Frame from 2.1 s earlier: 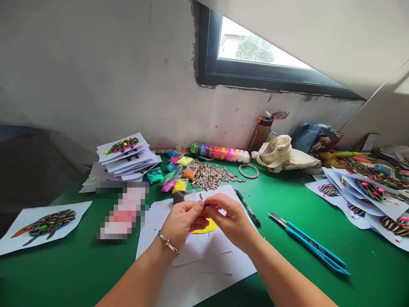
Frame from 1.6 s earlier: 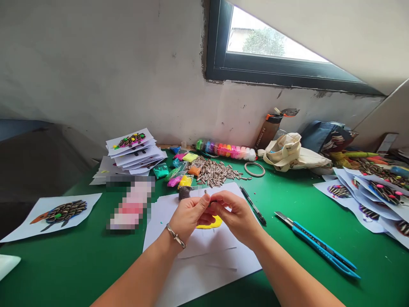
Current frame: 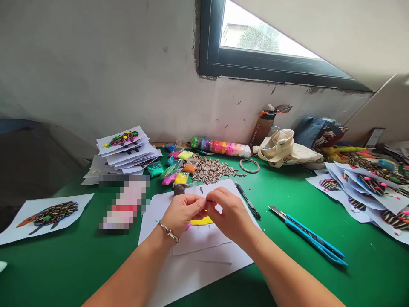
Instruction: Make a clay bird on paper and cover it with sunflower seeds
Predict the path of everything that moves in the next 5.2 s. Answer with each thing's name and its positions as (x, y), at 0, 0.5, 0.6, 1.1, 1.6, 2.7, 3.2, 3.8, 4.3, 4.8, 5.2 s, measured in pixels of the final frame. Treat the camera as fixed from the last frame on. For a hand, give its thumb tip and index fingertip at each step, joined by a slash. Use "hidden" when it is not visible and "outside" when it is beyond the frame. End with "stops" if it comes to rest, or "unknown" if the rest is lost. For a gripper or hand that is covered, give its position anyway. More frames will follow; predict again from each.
dark clay leg piece: (206, 206) (206, 203) (206, 202) (206, 199) hidden (206, 199) (206, 198) (207, 199) (210, 212) (212, 224) (208, 226)
left hand: (213, 199)/(209, 207) (212, 200)/(207, 205) (212, 200)/(207, 205) (209, 196)/(205, 199) (210, 199)/(203, 204) (208, 197)/(204, 197) (208, 196)/(204, 197) (206, 194)/(203, 200) stops
right hand: (212, 204)/(208, 208) (210, 203)/(204, 208) (211, 204)/(206, 208) (210, 196)/(205, 200) (208, 197)/(209, 205) (210, 198)/(207, 195) (209, 199)/(206, 197) (210, 199)/(206, 201) (216, 212)/(213, 218) (218, 225)/(209, 225) (215, 226)/(207, 230)

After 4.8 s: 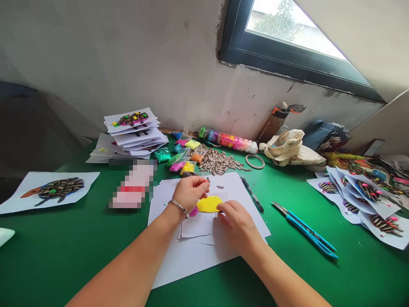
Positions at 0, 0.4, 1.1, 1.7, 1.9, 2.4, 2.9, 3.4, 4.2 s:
right hand: (225, 213)/(216, 213) (222, 213)/(213, 217) (224, 214)/(215, 215) (221, 217)/(214, 219) (224, 217)/(215, 218) (224, 220)/(215, 222) stops

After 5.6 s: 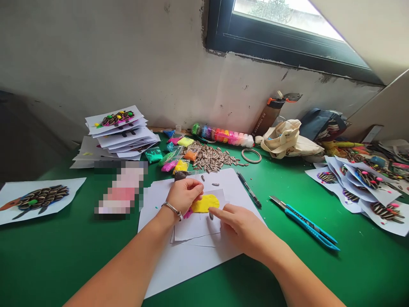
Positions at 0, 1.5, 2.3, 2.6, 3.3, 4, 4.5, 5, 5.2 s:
dark clay leg piece: hidden hidden hidden (206, 194) (207, 200) (199, 216) (198, 217) stops
left hand: (206, 186)/(204, 187) (208, 186)/(204, 187) (209, 185)/(204, 187) (215, 185)/(208, 191) (207, 176)/(204, 189) (201, 185)/(200, 198) stops
right hand: (225, 222)/(210, 219) (223, 224)/(214, 229) (226, 221)/(212, 222) (225, 204)/(216, 199) (213, 200)/(207, 202) (207, 214)/(204, 220) (203, 219)/(201, 223) (206, 224)/(205, 232) (207, 225)/(199, 228)

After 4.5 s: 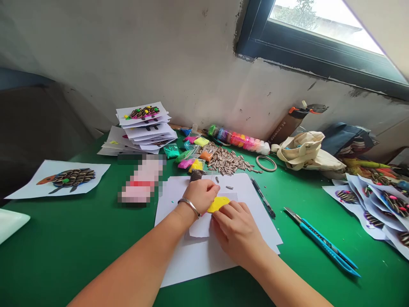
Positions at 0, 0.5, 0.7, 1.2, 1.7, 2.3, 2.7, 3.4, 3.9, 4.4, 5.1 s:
dark clay leg piece: (213, 216) (213, 217) (212, 219) (213, 216) (214, 217) (219, 218) (222, 216) stops
left hand: (217, 187)/(215, 198) (217, 187)/(215, 199) (217, 186)/(215, 199) (217, 187)/(216, 198) (218, 186)/(216, 199) (215, 187)/(216, 194) (210, 202)/(216, 198) (210, 207)/(216, 206) (206, 204)/(213, 206) (203, 206)/(211, 208) (204, 207)/(211, 211)
right hand: (218, 218)/(216, 222) (220, 224)/(219, 231) (222, 225)/(214, 226) (214, 231)/(210, 216) (217, 229)/(212, 221) (219, 231)/(214, 223) (224, 228)/(217, 216) (220, 230)/(213, 216) (214, 234)/(210, 218) (216, 232)/(212, 217) (236, 214)/(230, 202)

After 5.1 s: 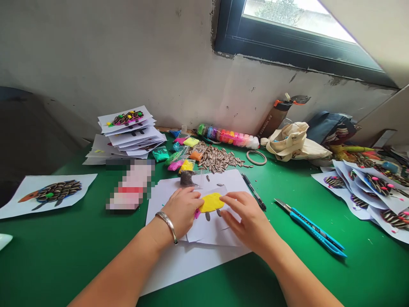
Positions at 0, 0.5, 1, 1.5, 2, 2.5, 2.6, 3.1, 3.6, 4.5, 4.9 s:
small gray-brown clay roll: (220, 185) (220, 185) (219, 183) (227, 202) (222, 209) stops
left hand: (195, 207)/(202, 211) (197, 204)/(203, 207) (191, 200)/(203, 200) (206, 212)/(207, 208) (211, 224)/(216, 203) (216, 233)/(220, 216) (216, 235)/(219, 217) (213, 231)/(219, 214) (212, 234)/(214, 221) stops
right hand: (224, 212)/(218, 201) (239, 197)/(231, 197) (221, 183)/(220, 188) (232, 202)/(228, 204) (229, 212)/(223, 214) (230, 209)/(223, 207) (229, 209)/(222, 206) (228, 208)/(223, 209) (230, 212)/(227, 219) stops

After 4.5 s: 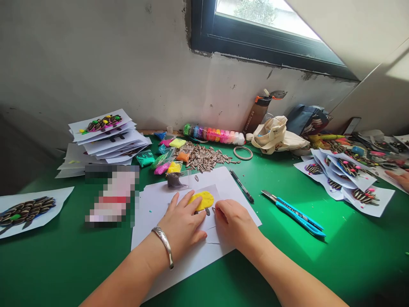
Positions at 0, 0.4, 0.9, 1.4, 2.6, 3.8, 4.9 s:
small gray-brown clay roll: (214, 208) (213, 208) (211, 212) (213, 210) (214, 212) (209, 217) (205, 211)
right hand: (221, 210)/(218, 217) (218, 210)/(216, 216) (215, 211)/(217, 220) (218, 211)/(220, 222) (218, 213)/(221, 224) (213, 217)/(216, 228) (211, 213)/(213, 223)

